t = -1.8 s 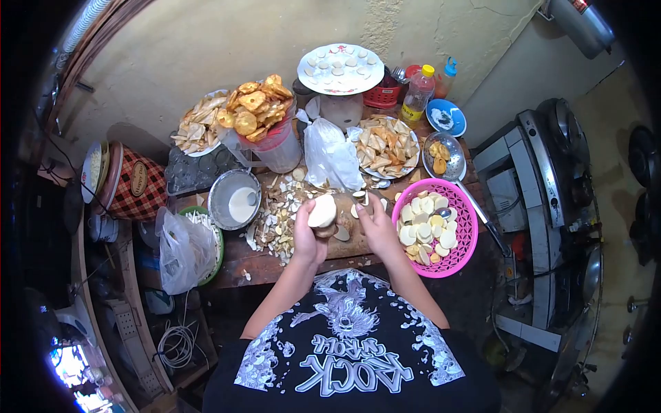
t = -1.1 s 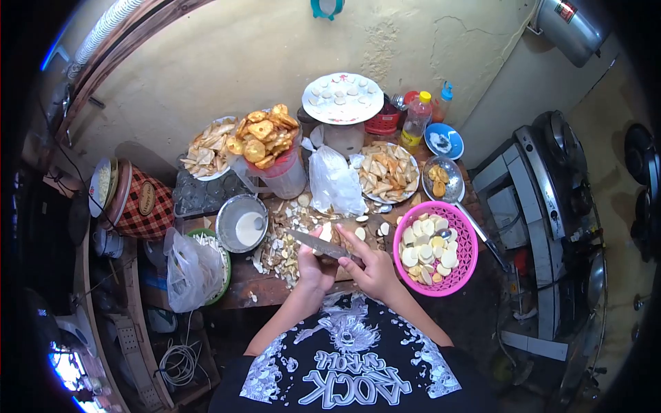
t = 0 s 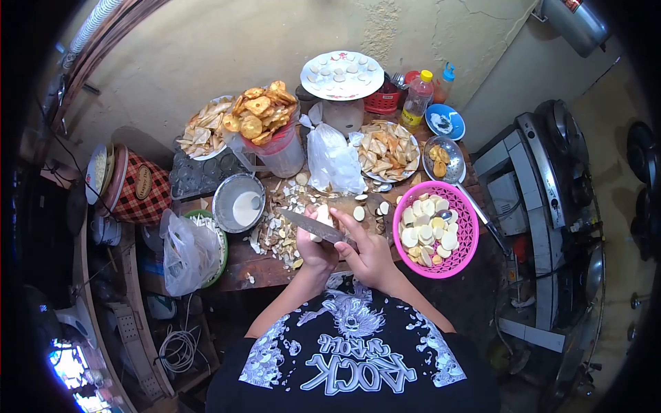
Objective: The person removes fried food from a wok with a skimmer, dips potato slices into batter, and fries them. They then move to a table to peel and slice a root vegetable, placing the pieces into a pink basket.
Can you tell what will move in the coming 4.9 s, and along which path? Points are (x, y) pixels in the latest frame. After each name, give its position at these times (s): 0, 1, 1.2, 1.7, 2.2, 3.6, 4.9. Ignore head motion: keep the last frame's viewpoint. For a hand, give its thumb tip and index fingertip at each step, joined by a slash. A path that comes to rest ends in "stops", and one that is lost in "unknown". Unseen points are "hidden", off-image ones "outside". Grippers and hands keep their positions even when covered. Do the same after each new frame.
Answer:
kitchen knife: (321, 229) (327, 222) (327, 223) (338, 201) (330, 202) (330, 193) (265, 220)
partly peeled root vegetable chunk: (322, 223) (323, 237) (323, 237) (330, 231) (314, 217) (317, 215) (276, 210)
left hand: (310, 212)/(318, 210) (312, 228)/(313, 222) (312, 228)/(313, 223) (322, 222)/(320, 218) (303, 205)/(320, 205) (306, 201)/(322, 199) (252, 198)/(278, 192)
right hand: (337, 245)/(339, 211) (340, 242)/(339, 219) (340, 242)/(337, 222) (350, 222)/(339, 217) (339, 215)/(340, 195) (328, 216)/(330, 202) (278, 240)/(282, 203)

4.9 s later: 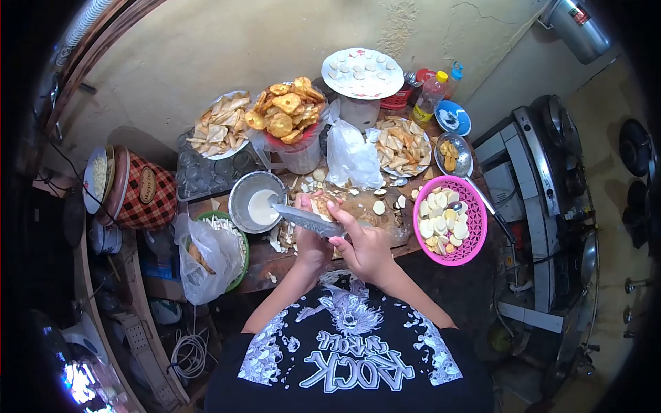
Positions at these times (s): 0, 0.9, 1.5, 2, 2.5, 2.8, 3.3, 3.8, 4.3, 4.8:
kitchen knife: (316, 223) (316, 221) (328, 209) (342, 199) (317, 226) (311, 228) (314, 227) (306, 217) (325, 197) (316, 216)
partly peeled root vegetable chunk: (321, 212) (326, 218) (328, 224) (324, 216) (319, 215) (319, 215) (321, 215) (311, 210) (317, 212) (318, 215)
left hand: (298, 200)/(321, 193) (309, 207)/(322, 200) (319, 204)/(328, 200) (306, 199)/(326, 203) (301, 199)/(324, 202) (301, 196)/(322, 199) (303, 195)/(320, 196) (288, 199)/(299, 192) (297, 193)/(312, 193) (292, 206)/(308, 197)
right hand: (330, 241)/(333, 205) (332, 238)/(336, 202) (340, 227)/(341, 205) (353, 206)/(333, 205) (330, 237)/(333, 196) (328, 240)/(327, 203) (332, 239)/(328, 206) (320, 230)/(319, 200) (334, 210)/(326, 200) (330, 230)/(332, 201)

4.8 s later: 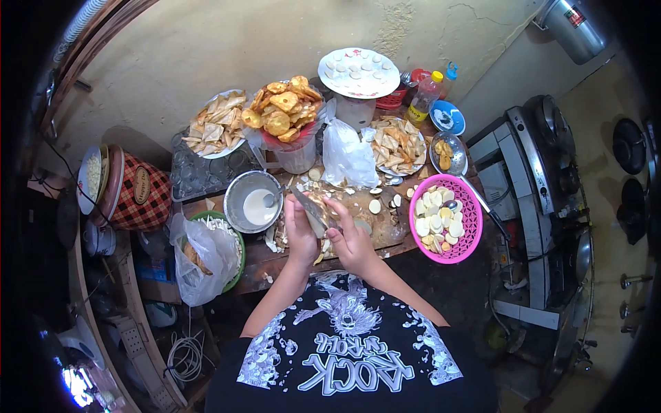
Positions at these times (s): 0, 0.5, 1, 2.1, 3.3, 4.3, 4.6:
kitchen knife: (315, 214) (353, 187) (315, 215) (337, 205) (308, 232) (306, 231) (309, 223)
left hand: (290, 204)/(306, 195) (292, 197)/(311, 193) (303, 197)/(321, 197) (300, 204)/(308, 192) (279, 199)/(302, 192) (283, 212)/(291, 202) (285, 208)/(293, 199)
right hand: (330, 228)/(331, 199) (362, 199)/(347, 193) (335, 228)/(331, 200) (343, 215)/(334, 191) (325, 246)/(328, 206) (320, 244)/(323, 201) (328, 237)/(322, 206)

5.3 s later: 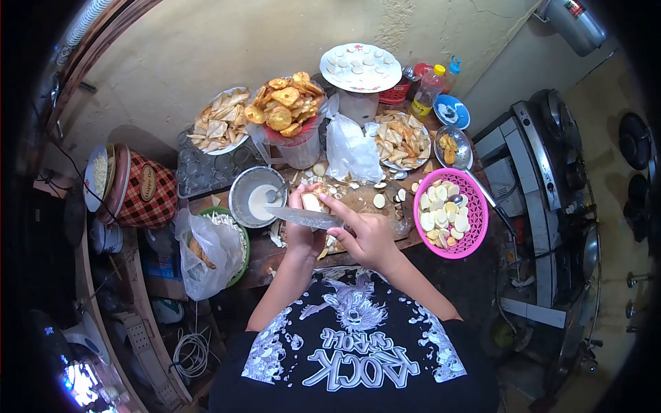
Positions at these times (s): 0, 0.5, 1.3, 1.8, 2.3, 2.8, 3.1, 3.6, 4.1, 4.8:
kitchen knife: (313, 219) (315, 212) (321, 204) (321, 212) (319, 205) (350, 183) (330, 215) (327, 224) (344, 205) (318, 215)
partly peeled root vegetable chunk: (313, 208) (315, 213) (319, 213) (320, 214) (321, 218) (321, 213) (320, 215) (323, 213) (328, 215) (319, 208)
left hand: (296, 188)/(314, 185) (297, 204)/(304, 196) (293, 193)/(311, 188) (300, 193)/(317, 192) (303, 199)/(312, 193) (306, 189)/(327, 198) (309, 191)/(329, 197) (314, 192)/(327, 197) (320, 199)/(322, 192) (297, 192)/(316, 190)
right hand: (329, 232)/(326, 195) (328, 224)/(325, 199) (336, 218)/(337, 190) (337, 225)/(340, 188) (337, 222)/(337, 193) (356, 202)/(346, 188) (347, 226)/(344, 193) (346, 234)/(340, 199) (353, 203)/(344, 188) (335, 230)/(338, 188)

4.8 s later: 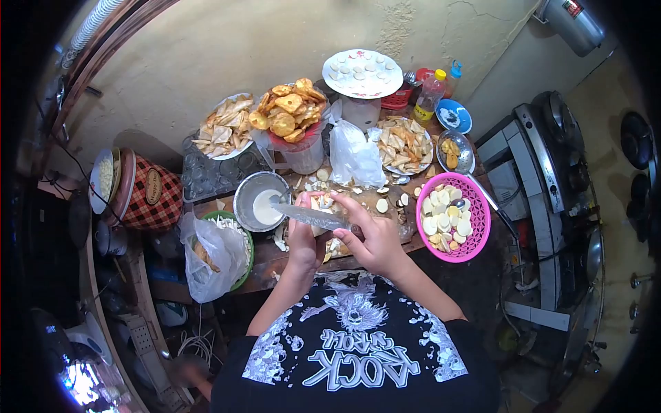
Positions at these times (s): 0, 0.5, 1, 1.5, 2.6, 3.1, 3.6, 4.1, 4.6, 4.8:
kitchen knife: (320, 219) (320, 212) (347, 184) (318, 228) (319, 207) (320, 200) (342, 190) (357, 188) (343, 180) (344, 194)
partly peeled root vegetable chunk: (321, 213) (321, 215) (321, 216) (319, 214) (316, 213) (322, 215) (320, 211) (329, 207) (331, 202) (322, 204)
left hand: (300, 197)/(318, 194) (298, 210)/(307, 201) (297, 207)/(309, 200) (302, 195)/(322, 200) (297, 201)/(310, 195) (301, 201)/(309, 202) (326, 206)/(322, 194) (339, 214)/(321, 184) (308, 198)/(329, 189) (301, 191)/(328, 187)
right hand: (337, 233)/(339, 192) (337, 228)/(339, 195) (350, 207)/(345, 182) (341, 239)/(333, 205) (342, 218)/(337, 190) (338, 218)/(338, 194) (337, 211)/(337, 194) (355, 204)/(348, 190) (333, 213)/(333, 194) (335, 210)/(353, 178)

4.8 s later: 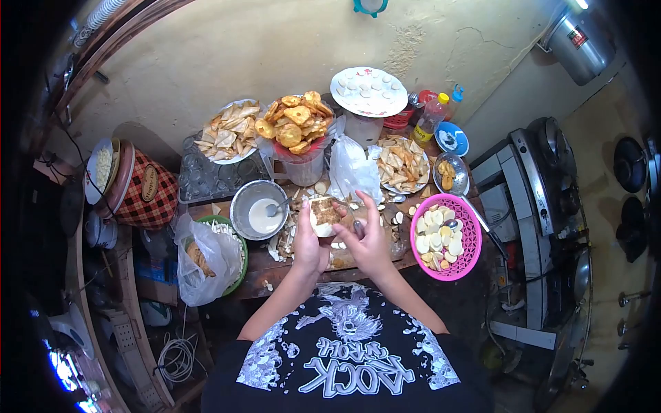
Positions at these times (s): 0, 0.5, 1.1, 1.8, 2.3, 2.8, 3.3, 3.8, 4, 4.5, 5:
kitchen knife: (348, 210) (317, 227) (316, 230) (316, 228) (323, 215) (320, 222) (339, 215) (320, 239) (317, 239) (311, 230) (310, 230)
partly peeled root vegetable chunk: (324, 217) (318, 214) (322, 219) (321, 220) (321, 230) (326, 227) (326, 230) (320, 224) (320, 224) (316, 221) (321, 219)
left hand: (305, 203)/(331, 201) (295, 208)/(320, 202) (302, 212)/(318, 207) (301, 214)/(315, 209) (302, 215)/(318, 212) (324, 229)/(323, 212) (309, 219)/(322, 213) (298, 215)/(312, 209) (299, 213)/(312, 209) (300, 216)/(309, 214) (303, 208)/(316, 207)
right hand: (339, 224)/(357, 194) (331, 241)/(333, 206) (330, 241)/(337, 201) (331, 240)/(333, 206) (334, 231)/(330, 207) (337, 238)/(337, 209) (347, 229)/(345, 204) (334, 250)/(338, 208) (332, 250)/(337, 208) (325, 242)/(329, 205) (331, 240)/(330, 200)

